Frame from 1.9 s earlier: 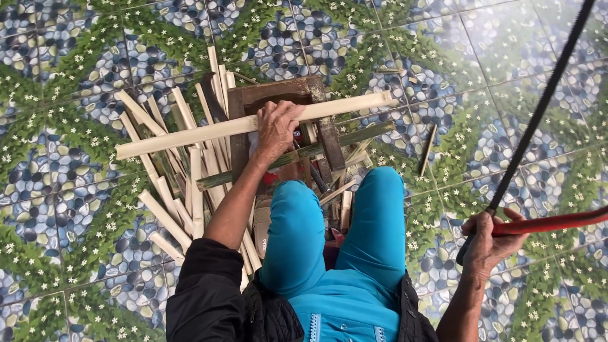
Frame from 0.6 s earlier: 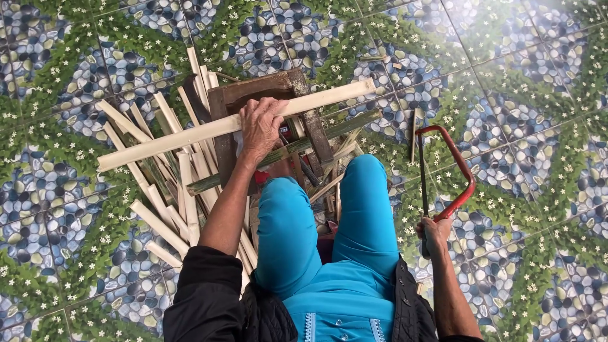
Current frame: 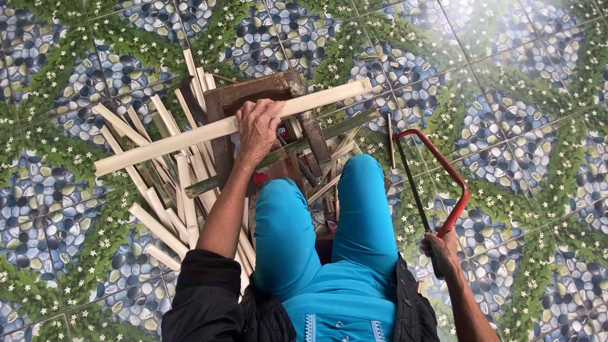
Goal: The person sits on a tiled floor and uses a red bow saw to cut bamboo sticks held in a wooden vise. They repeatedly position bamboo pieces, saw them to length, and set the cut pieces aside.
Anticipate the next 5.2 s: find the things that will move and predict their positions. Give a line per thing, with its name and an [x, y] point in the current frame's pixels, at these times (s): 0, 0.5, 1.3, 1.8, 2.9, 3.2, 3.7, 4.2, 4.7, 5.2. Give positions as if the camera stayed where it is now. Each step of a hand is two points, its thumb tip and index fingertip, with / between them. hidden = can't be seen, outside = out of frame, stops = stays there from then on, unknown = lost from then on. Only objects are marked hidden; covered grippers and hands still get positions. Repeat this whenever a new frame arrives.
red bow saw: [434, 188] [425, 165] [423, 190] [412, 170] [435, 207] [427, 216] [416, 180] [462, 127] [442, 139] [443, 144]
long split bamboo strip: [234, 125] [233, 125] [234, 125] [234, 125] [233, 124] [233, 124] [233, 124] [228, 129] [215, 134] [214, 135]
thin bamboo stick: [390, 141] [389, 142] [395, 166] [395, 168] [397, 169] [391, 175] stops
left hand: [279, 121]/[282, 105] [278, 122]/[281, 106] [276, 117]/[279, 101] [275, 119]/[278, 103] [274, 120]/[277, 100] [274, 120]/[277, 101] [272, 120]/[277, 102] [268, 125]/[271, 108] [250, 126]/[254, 112] [263, 131]/[254, 107]
right hand: [427, 233]/[437, 229] [419, 207]/[429, 202] [418, 235]/[420, 237] [415, 232]/[426, 222] [437, 265]/[442, 259] [431, 277]/[436, 269] [409, 243]/[415, 237] [435, 224]/[445, 217] [426, 232]/[435, 223] [425, 233]/[434, 224]

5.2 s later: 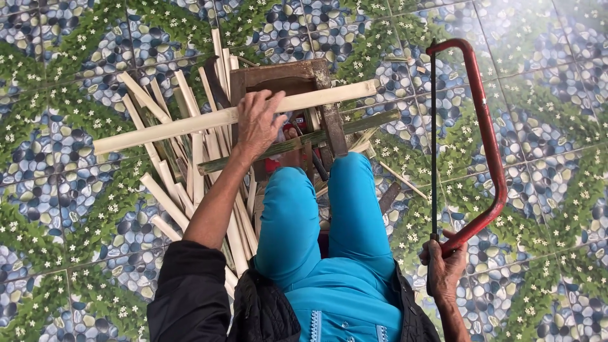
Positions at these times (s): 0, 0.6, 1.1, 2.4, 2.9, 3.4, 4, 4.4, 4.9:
red bow saw: [465, 154] [422, 130] [429, 115] [420, 96] [482, 169] [463, 115] [394, 119] [389, 121] [425, 132]
long split bamboo strip: [237, 115] [222, 116] [215, 109] [237, 107] hidden hidden [239, 134] [229, 134] [228, 136]
left hand: [285, 118]/[279, 92] [279, 109]/[282, 96] [273, 92]/[275, 93] [300, 106]/[292, 83] unknown
right hand: [434, 241]/[445, 234] [405, 231]/[407, 214] [407, 229]/[411, 213] [407, 228]/[413, 211] [437, 218]/[444, 202] [406, 216]/[411, 199] [392, 229]/[395, 214] [389, 229]/[391, 214] [403, 234]/[406, 218]

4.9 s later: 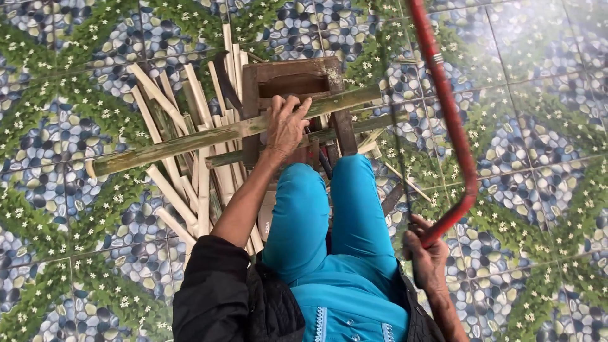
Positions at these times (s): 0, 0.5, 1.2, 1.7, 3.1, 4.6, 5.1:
red bow saw: [435, 133] [477, 227] [448, 255] [433, 223] [457, 237] [461, 255] [473, 266]
long split bamboo strip: [237, 130] [254, 124] [255, 124] [253, 124] [253, 123] [256, 120] [250, 123]
thin bamboo stick: [409, 182] [409, 182] [396, 172] [392, 170] [392, 170] hidden hidden
left hand: [307, 120]/[307, 99] [321, 127]/[320, 98] [313, 129]/[314, 99] stops
right hand: [409, 234]/[412, 218] [453, 287]/[459, 280] [434, 312]/[434, 308] [425, 283]/[426, 275] [436, 289]/[436, 282] [455, 305]/[454, 300] [462, 308]/[461, 302]

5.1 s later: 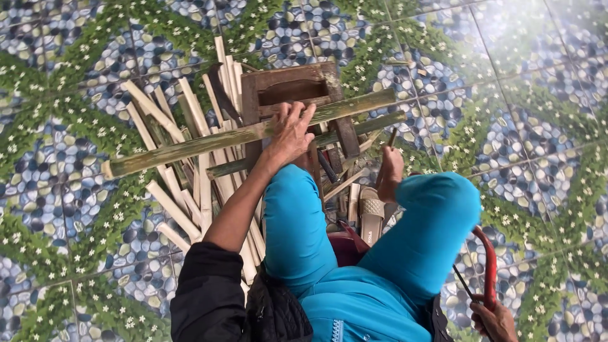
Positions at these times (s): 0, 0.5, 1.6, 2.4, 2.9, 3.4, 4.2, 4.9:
red bow saw: [480, 261] [458, 177] [458, 186] [500, 248] [534, 173] [421, 204] [481, 166] [516, 116]
long split bamboo strip: [252, 132] [257, 131] [283, 128] stops
flat brown bamboo slat: [390, 144] [390, 144] [458, 108] [399, 85] [332, 59] [313, 99] [307, 126] [367, 171]
left hand: [309, 133]/[312, 107] [311, 123]/[316, 98] [454, 109]/[458, 95] unknown
right hand: [472, 304]/[471, 298] [481, 303]/[483, 312] [442, 121]/[445, 115] [473, 313]/[476, 307] [492, 260]/[500, 252] [433, 266]/[444, 256] [447, 237]/[448, 236] [441, 200]/[438, 187]

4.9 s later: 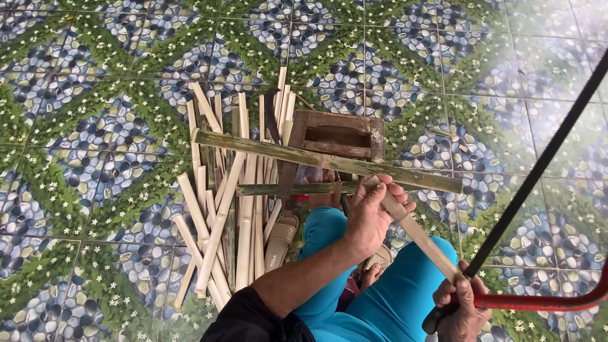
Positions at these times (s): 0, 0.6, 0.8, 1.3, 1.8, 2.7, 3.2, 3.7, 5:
red bow saw: [561, 219] [552, 231] [553, 228] [548, 226] [540, 220] [550, 195] [566, 227] [567, 259] [563, 279]
flat brown bamboo slat: [414, 231] [418, 225] [405, 218] [391, 205] [355, 176] [373, 215] [400, 236] [413, 240] [442, 238]
left hand: [383, 186]/[390, 182] [422, 220]/[429, 217] [409, 210]/[415, 213] [386, 196]/[392, 193] [339, 176]/[344, 168] [364, 216]/[368, 206] [388, 230]/[393, 224] [383, 225]/[390, 218] [343, 206]/[350, 196]
right hand: [463, 279]/[463, 264] [448, 271]/[450, 260] [457, 269]/[458, 258] [448, 277]/[451, 273] [441, 274]/[444, 271] [451, 270]/[445, 259] [467, 272]/[463, 256] [485, 278]/[482, 265] [514, 273]/[515, 270]

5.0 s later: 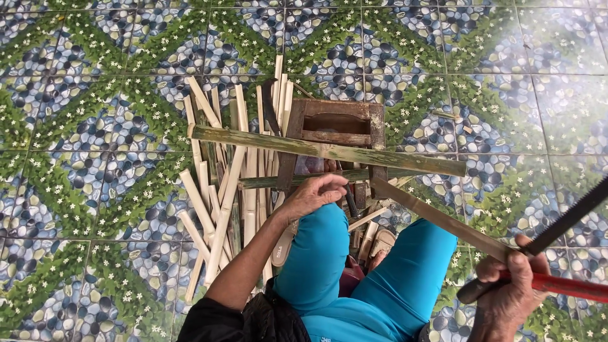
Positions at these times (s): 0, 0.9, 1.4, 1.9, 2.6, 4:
red bow saw: [565, 256] hidden hidden [573, 299] [529, 214] [515, 142]
flat brown bamboo slat: [442, 220] hidden hidden [460, 246] [397, 185] [334, 128]
short green bamboo piece: hidden hidden hidden hidden [333, 193] [346, 158]
left hand: [341, 193]/[348, 183] [365, 135]/[363, 132] [338, 145]/[347, 137] [328, 159]/[335, 159] [319, 189]/[323, 181] [335, 131]/[341, 121]

